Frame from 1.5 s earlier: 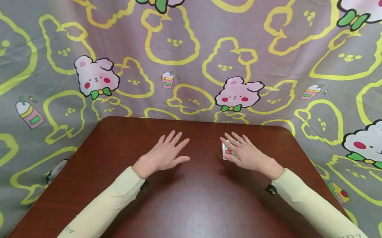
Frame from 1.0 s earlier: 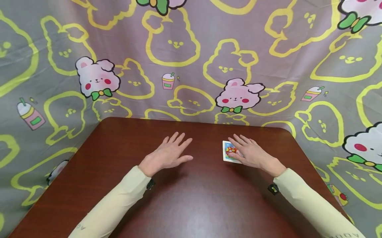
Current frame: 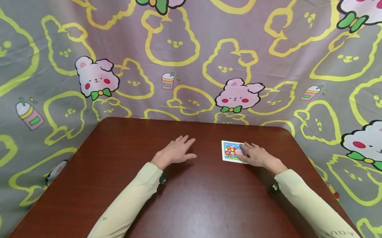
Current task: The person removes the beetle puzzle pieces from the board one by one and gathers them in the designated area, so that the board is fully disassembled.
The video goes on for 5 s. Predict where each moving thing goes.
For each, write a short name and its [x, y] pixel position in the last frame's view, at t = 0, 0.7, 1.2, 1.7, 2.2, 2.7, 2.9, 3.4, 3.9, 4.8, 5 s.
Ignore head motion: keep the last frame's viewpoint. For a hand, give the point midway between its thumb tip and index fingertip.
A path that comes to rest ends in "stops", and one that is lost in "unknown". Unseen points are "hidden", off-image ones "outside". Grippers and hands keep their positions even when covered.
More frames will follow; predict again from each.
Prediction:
white beetle puzzle board: [235, 152] [227, 154] [220, 156] [213, 158] [208, 162] [202, 169] stops
left hand: [195, 147] [203, 148] [208, 153] [204, 159] [197, 163] [191, 171] [190, 171] [192, 167] stops
right hand: [239, 151] [232, 153] [224, 155] [218, 157] [213, 162] [208, 169] [207, 169] [206, 167] [195, 161] stops

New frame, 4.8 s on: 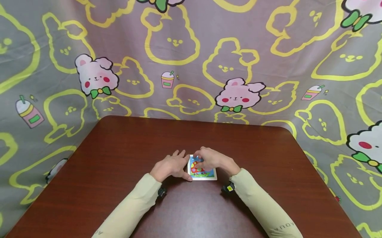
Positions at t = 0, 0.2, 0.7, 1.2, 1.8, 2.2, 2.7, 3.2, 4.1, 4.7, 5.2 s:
blue corner puzzle piece with red tab: [195, 160] [195, 160] [195, 160] [195, 160] [196, 159] [196, 159] [196, 159] [195, 158] [217, 158] [229, 160] [231, 162]
right hand: [194, 164] [194, 163] [193, 162] [194, 162] [194, 162] [194, 162] [194, 161] [193, 158] [217, 156] [230, 159] [232, 161]

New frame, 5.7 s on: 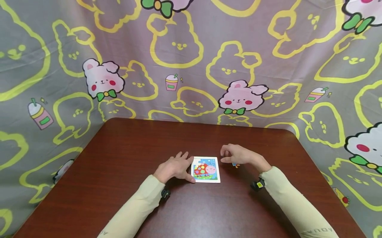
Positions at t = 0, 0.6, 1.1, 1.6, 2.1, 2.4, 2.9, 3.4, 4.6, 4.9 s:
blue edge puzzle piece: [205, 162] [205, 162] [205, 162] [204, 162] [204, 161] [204, 161] [203, 161] [212, 156] [244, 159] [246, 161]
right hand: [222, 159] [206, 162] [203, 164] [203, 164] [204, 163] [204, 163] [204, 165] [213, 157] [244, 159] [247, 161]

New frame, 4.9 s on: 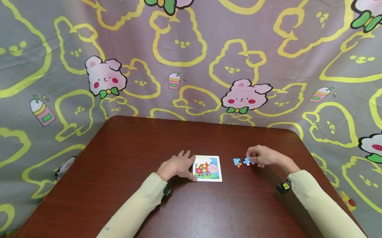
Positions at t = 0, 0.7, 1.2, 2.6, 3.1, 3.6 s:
right hand: [249, 161] [250, 161] [243, 158] [214, 163] stops

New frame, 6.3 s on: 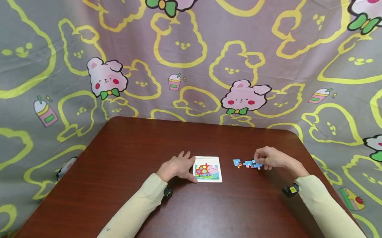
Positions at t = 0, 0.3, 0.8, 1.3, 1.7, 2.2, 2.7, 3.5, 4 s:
right hand: [257, 162] [260, 163] [261, 165] [259, 163] [244, 158] [230, 158] [213, 161] [202, 167] [202, 169]

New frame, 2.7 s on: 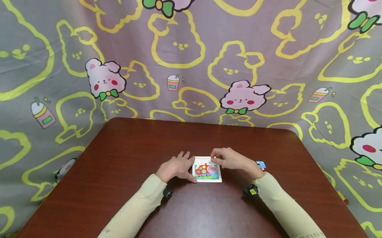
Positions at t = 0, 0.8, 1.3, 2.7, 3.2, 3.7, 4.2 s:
red and yellow spotted puzzle piece: [199, 168] [199, 168] [199, 168] [200, 168] [206, 166] [221, 161] [234, 168]
right hand: [211, 162] [201, 168] [201, 171] [200, 172] [207, 170] [221, 164] [235, 169]

